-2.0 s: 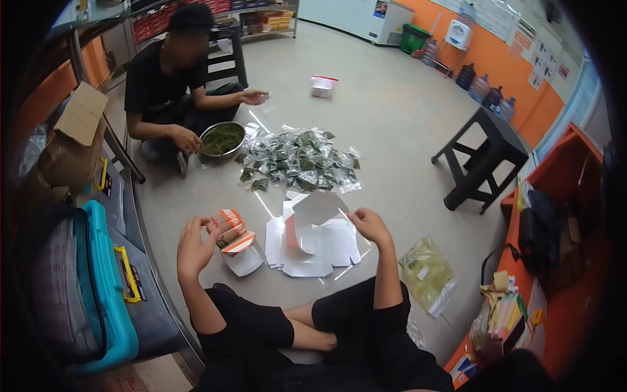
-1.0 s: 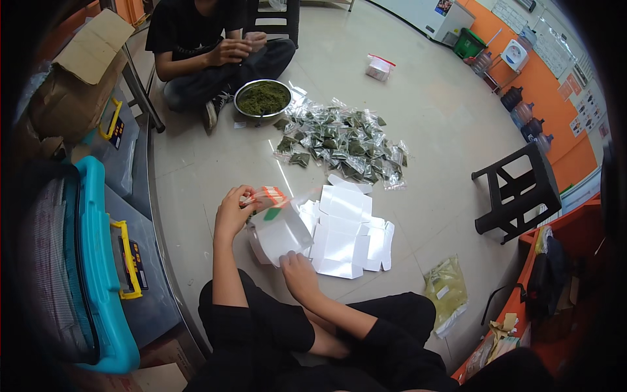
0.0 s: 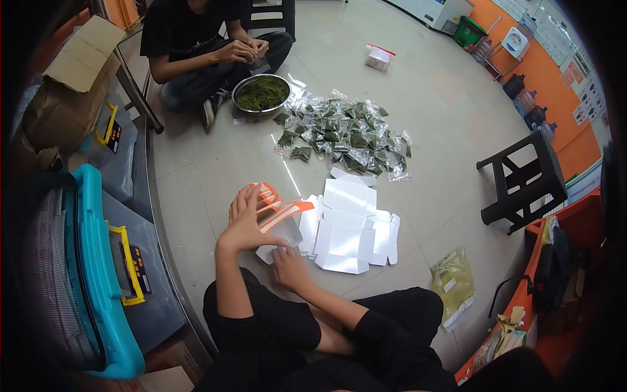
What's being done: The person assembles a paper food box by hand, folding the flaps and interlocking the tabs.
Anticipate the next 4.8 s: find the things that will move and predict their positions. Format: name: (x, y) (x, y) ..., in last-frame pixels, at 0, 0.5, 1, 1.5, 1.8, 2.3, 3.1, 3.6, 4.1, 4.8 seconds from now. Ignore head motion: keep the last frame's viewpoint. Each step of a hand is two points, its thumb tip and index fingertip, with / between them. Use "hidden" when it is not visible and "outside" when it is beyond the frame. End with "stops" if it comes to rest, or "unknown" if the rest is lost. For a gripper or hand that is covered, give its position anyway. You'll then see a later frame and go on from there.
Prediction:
folded paper food box, white inside with orange and green print: (282, 229) (272, 224) (271, 233) (258, 218) (252, 211) (255, 218) (258, 213) (262, 210) (263, 209) (258, 211)
left hand: (282, 237)/(260, 189) (270, 205)/(256, 187) (248, 246)/(225, 211) (302, 226)/(292, 233) (274, 207)/(264, 210) (264, 226)/(258, 226) (277, 219)/(272, 219) (273, 218)/(271, 216) (277, 219)/(276, 217) (270, 218)/(269, 213)
right hand: (275, 265)/(276, 256) (280, 268)/(278, 256) (296, 221)/(302, 207) (294, 208)/(296, 204) (285, 220)/(287, 215) (278, 223)/(279, 220) (282, 220)/(281, 221) (283, 217)/(283, 218) (284, 217)/(282, 216) (279, 220)/(282, 220)

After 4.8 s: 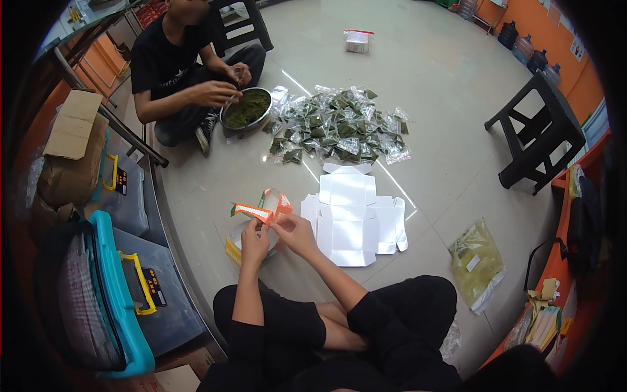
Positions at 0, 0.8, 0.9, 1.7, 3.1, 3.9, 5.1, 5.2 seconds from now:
folded paper food box, white inside with orange and green print: (254, 220) (257, 223) (258, 223) (258, 223) (258, 227) (273, 230) (272, 224) (271, 225)
left hand: (267, 225)/(266, 220) (274, 226)/(274, 219) (275, 227)/(275, 219) (276, 227)/(278, 219) (279, 224)/(279, 218) (260, 214)/(242, 198) (253, 218)/(248, 222) (253, 220)/(247, 223)
right hand: (273, 225)/(277, 225) (281, 228)/(284, 224) (281, 229)/(284, 225) (282, 229)/(286, 228) (281, 233)/(286, 223) (296, 216)/(300, 213) (292, 209)/(297, 207) (291, 210)/(296, 206)

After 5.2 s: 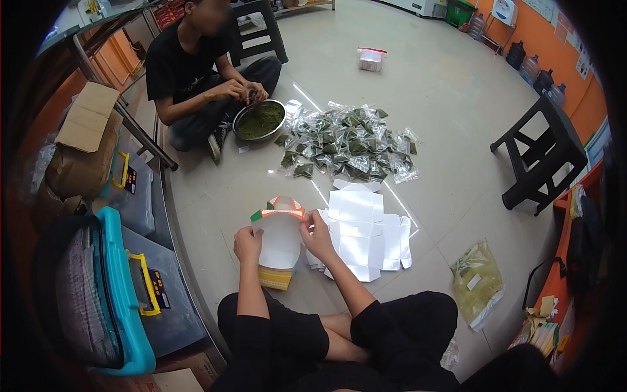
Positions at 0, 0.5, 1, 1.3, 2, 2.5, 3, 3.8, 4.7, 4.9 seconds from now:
left hand: (261, 231)/(255, 233) (263, 236)/(259, 226) (266, 234)/(263, 223) (266, 230)/(260, 219) (262, 232)/(259, 226) (265, 222)/(262, 219) (269, 223)/(268, 220) (277, 223)/(277, 220) (281, 230)/(279, 226) (282, 230)/(279, 227)
right hand: (300, 223)/(305, 220) (300, 230)/(304, 218) (301, 229)/(302, 215) (295, 231)/(297, 216) (262, 224)/(270, 228) (276, 224)/(280, 224) (281, 224)/(289, 223) (286, 223)/(288, 221) (290, 226)/(289, 220) (290, 228)/(288, 222)

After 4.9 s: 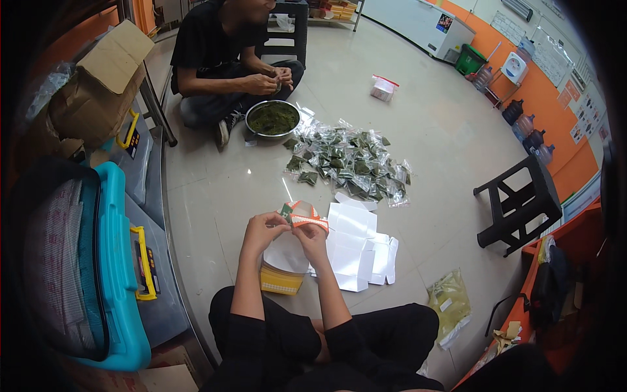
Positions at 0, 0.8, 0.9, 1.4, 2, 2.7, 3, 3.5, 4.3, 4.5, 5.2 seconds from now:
folded paper food box, white inside with orange and green print: (290, 244) (289, 243) (289, 242) (289, 241) (299, 233) (296, 250) (303, 270) (349, 280) (390, 237) (388, 240) (369, 228)
stack of nested orange paper food boxes: (281, 277) (281, 277) (281, 277) (281, 277) (292, 269) (330, 253) (356, 272) (422, 296) (436, 287) (432, 288) (406, 292)
left hand: (288, 229)/(285, 226) (287, 229)/(285, 225) (287, 231)/(285, 223) (275, 249)/(253, 227) (286, 222)/(281, 239) (277, 219)/(286, 212) (265, 230)/(270, 213) (327, 237)/(323, 219) (374, 245)/(360, 204) (346, 273)/(330, 231) (313, 262)/(342, 255)
right hand: (294, 228)/(292, 223) (292, 225)/(291, 219) (291, 226)/(290, 220) (311, 237)/(312, 232) (313, 227)/(313, 230) (325, 242)/(338, 211) (334, 263)/(357, 224) (380, 249)/(384, 239) (409, 222)/(400, 208) (413, 222)/(402, 206) (395, 222)/(399, 212)

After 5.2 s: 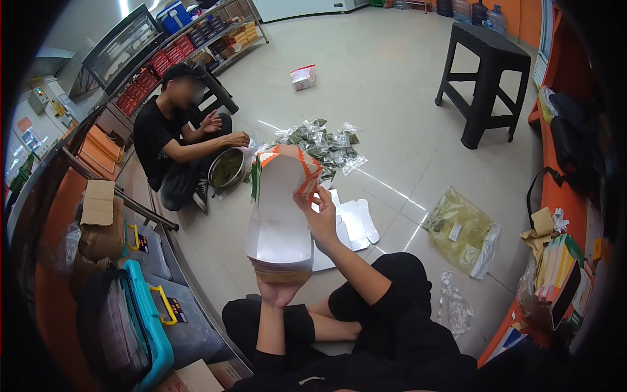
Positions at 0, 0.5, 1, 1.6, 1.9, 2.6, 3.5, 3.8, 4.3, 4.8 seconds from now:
folded paper food box, white inside with orange and green print: (282, 214) (281, 229) (273, 250) (273, 260) (269, 268) (261, 255) (260, 256) (255, 250) (247, 242) (246, 252)
stack of nested orange paper food boxes: (282, 255) (281, 238) (272, 230) (275, 247) (283, 283) (281, 283) (281, 286) (274, 271) (262, 257) (253, 259)
left hand: (253, 259)/(284, 243) (246, 251)/(274, 239) (257, 251)/(257, 239) (264, 259)/(251, 233) (267, 252)/(264, 234) (260, 238)/(263, 233) (260, 237)/(265, 236) (249, 235)/(250, 232) (236, 237)/(231, 236) (245, 248)/(227, 251)
right hand: (295, 198)/(303, 186) (288, 208)/(291, 190) (286, 226)/(289, 211) (291, 238)/(290, 228) (289, 252)/(289, 245) (280, 233)/(277, 235) (283, 227)/(285, 234) (282, 232)/(288, 225) (281, 257)/(288, 241) (281, 275)/(271, 260)

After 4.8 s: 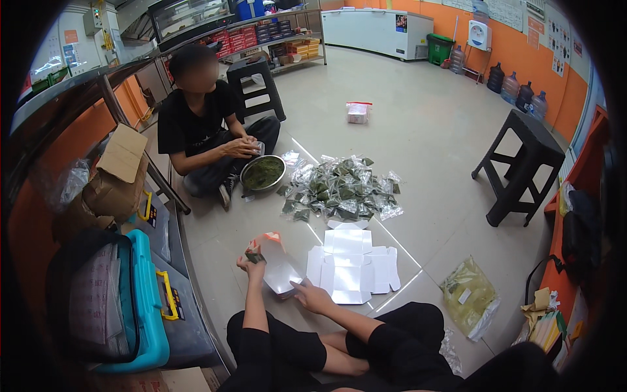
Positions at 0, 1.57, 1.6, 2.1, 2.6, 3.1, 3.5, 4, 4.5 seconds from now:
stack of nested orange paper food boxes: (278, 274) (275, 251) (280, 250) (264, 250) stops
flat paper box blank, white with orange, green and yellow print: hidden (362, 265) (362, 265) (349, 266) (350, 263) (347, 237) (338, 232) (338, 249) (364, 244)
left hand: (265, 259)/(244, 256) (295, 275)/(284, 266) (300, 277)/(287, 267) (340, 288)/(321, 273) (333, 280)/(328, 272) (339, 266)/(342, 259) (345, 277)/(349, 253) (344, 264)/(340, 245) (355, 267)/(359, 257)
right hand: (298, 297)/(293, 280) (365, 275)/(371, 268) (371, 275)/(378, 268) (360, 279)/(371, 274) (358, 276)/(369, 265) (355, 263)/(363, 254) (356, 265)/(358, 260) (373, 260)/(366, 250) (390, 247)/(386, 243)

